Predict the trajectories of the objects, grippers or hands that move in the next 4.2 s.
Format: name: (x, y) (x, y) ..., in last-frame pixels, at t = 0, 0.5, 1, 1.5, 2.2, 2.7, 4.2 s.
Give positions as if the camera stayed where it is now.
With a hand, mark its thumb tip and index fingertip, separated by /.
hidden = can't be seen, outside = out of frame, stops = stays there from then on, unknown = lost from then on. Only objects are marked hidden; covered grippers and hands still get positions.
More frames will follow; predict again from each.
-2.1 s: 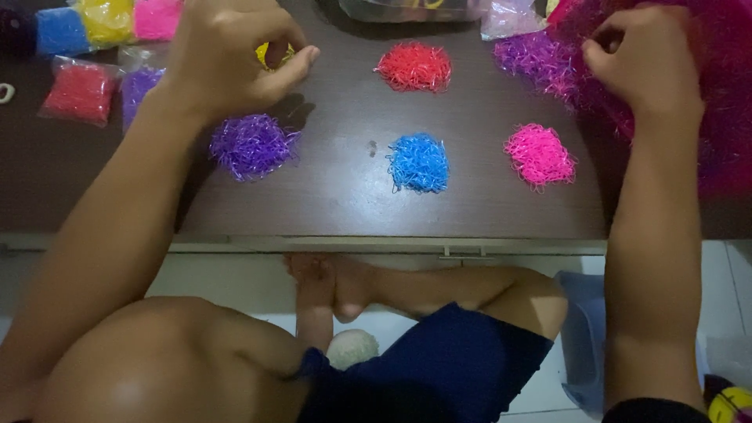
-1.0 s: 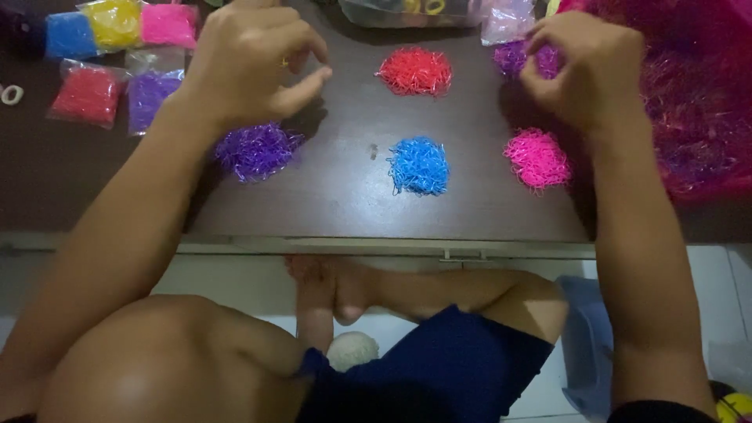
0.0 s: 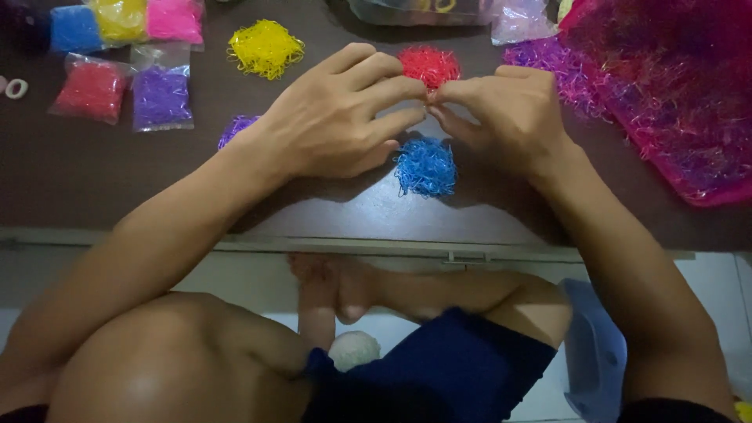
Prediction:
left hand: (398, 130)/(419, 105) (397, 120)/(417, 86) (287, 32)/(268, 30) (286, 32)/(268, 29) (291, 37)/(271, 30) (293, 40)/(272, 31) (294, 43)/(269, 33)
right hand: (438, 97)/(438, 93) (452, 82)/(455, 95) (567, 30)/(571, 10) (517, 54)/(522, 47) (529, 92)/(511, 90) (509, 94)/(482, 86) (568, 85)/(565, 63)

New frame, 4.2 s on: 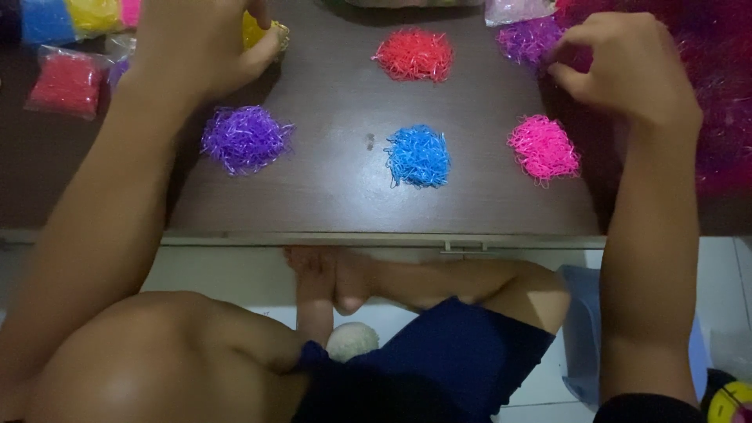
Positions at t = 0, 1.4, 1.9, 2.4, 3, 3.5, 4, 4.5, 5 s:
right hand: (564, 67)/(561, 45) (581, 77)/(573, 56) (580, 64)/(577, 52) (565, 56)/(565, 43) (576, 70)/(581, 55) (592, 53)/(588, 44) (568, 83)/(559, 70) (562, 86)/(547, 68) (551, 50)/(551, 37)

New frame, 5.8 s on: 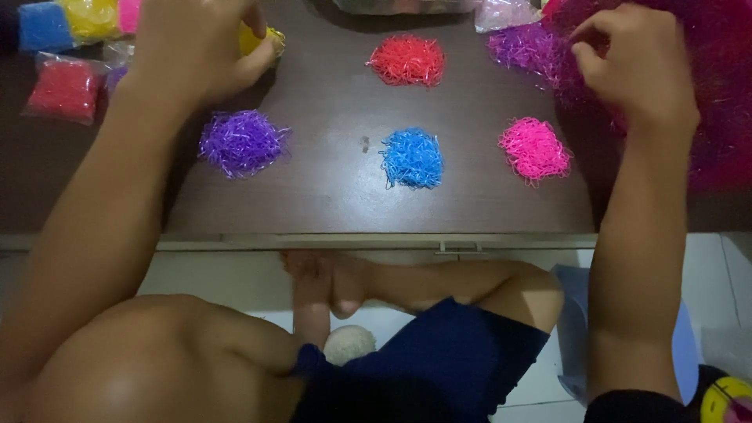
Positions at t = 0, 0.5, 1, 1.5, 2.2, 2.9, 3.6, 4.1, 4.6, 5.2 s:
small blue rubber band: hidden hidden (567, 44) (483, 75) (429, 131) hidden hidden hidden hidden hidden
right hand: (590, 47)/(582, 30) (574, 60)/(575, 38) (582, 45)/(575, 35) (494, 79)/(487, 75) (441, 123)/(439, 121) (575, 51)/(562, 38) (581, 51)/(572, 37) (552, 58)/(559, 30) (557, 47)/(559, 37) (539, 48)/(536, 37)

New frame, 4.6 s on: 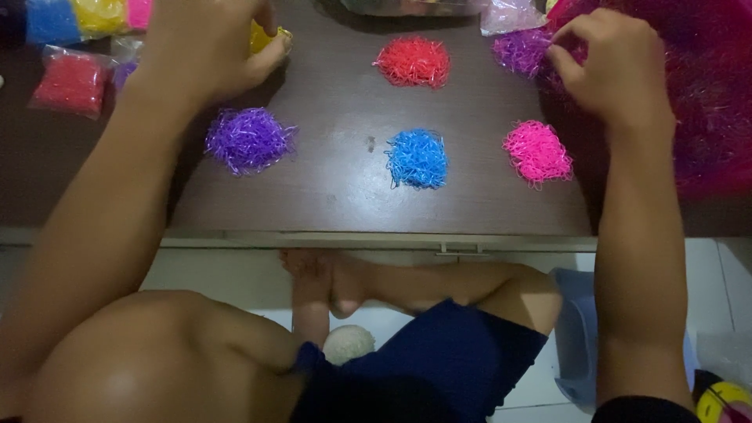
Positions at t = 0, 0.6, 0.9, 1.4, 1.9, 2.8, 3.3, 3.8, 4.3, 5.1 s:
small purple rubber band: hidden hidden hidden hidden hidden hidden (495, 54) (482, 62) (480, 75) (273, 112)
left hand: (281, 37)/(257, 25) (281, 35)/(259, 27) (281, 38)/(259, 28) (283, 35)/(261, 24) (281, 39)/(259, 30) (298, 46)/(283, 26) (476, 83)/(480, 40) (481, 47)/(473, 40) (475, 64)/(465, 58) (245, 110)/(247, 103)
right hand: (561, 50)/(564, 40) (544, 51)/(541, 39) (514, 73)/(518, 58) (520, 55)/(522, 46) (522, 73)/(516, 61) (517, 67)/(513, 53) (500, 52)/(498, 44) (490, 50)/(490, 65) (488, 74)/(484, 75) (546, 38)/(532, 24)

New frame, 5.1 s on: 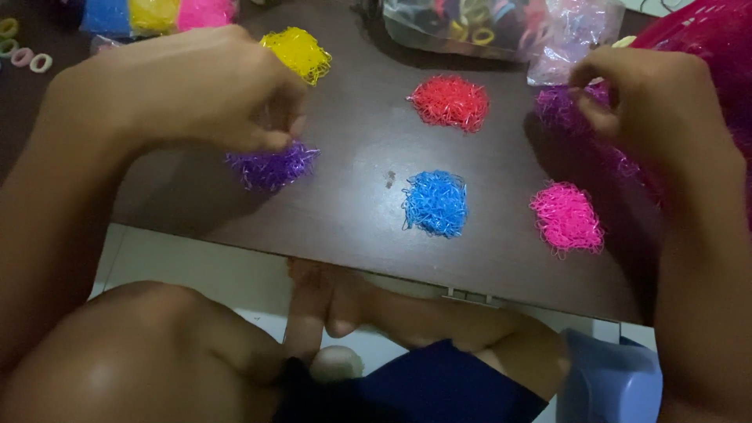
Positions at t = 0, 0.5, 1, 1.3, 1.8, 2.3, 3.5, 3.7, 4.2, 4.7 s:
left hand: (266, 140)/(269, 132) (273, 112)/(271, 79) (287, 13)/outside (282, 17)/(255, 7) (281, 28)/(267, 9) (284, 35)/(274, 18) (277, 32)/(268, 19) (286, 40)/(279, 26) (440, 170)/(450, 129) (424, 138)/(431, 133)
right hand: (592, 97)/(580, 81) (589, 100)/(588, 87) (583, 105)/(580, 96) (589, 100)/(590, 94) (614, 90)/(617, 87) (642, 96)/(626, 71) (642, 106)/(638, 90) (640, 89)/(637, 65) (486, 149)/(487, 149) (462, 158)/(471, 155)

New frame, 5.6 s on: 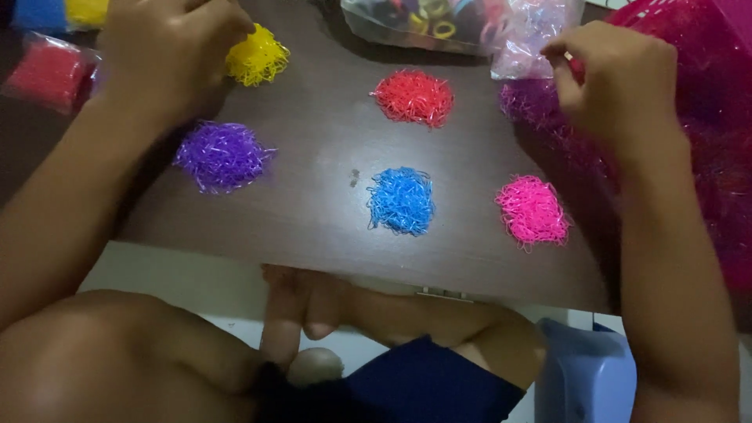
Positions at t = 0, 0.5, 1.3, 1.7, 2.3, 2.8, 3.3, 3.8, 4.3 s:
small pink rubber band: hidden hidden (502, 106) (508, 94) (464, 132) (463, 126) hidden hidden hidden
right hand: (563, 53)/(549, 48) (522, 96)/(519, 73) (518, 97)/(521, 87) (518, 90)/(518, 84) (483, 125)/(483, 121) (478, 128)/(481, 118) (568, 83)/(574, 71) (561, 101)/(544, 81) (545, 113)/(542, 83)

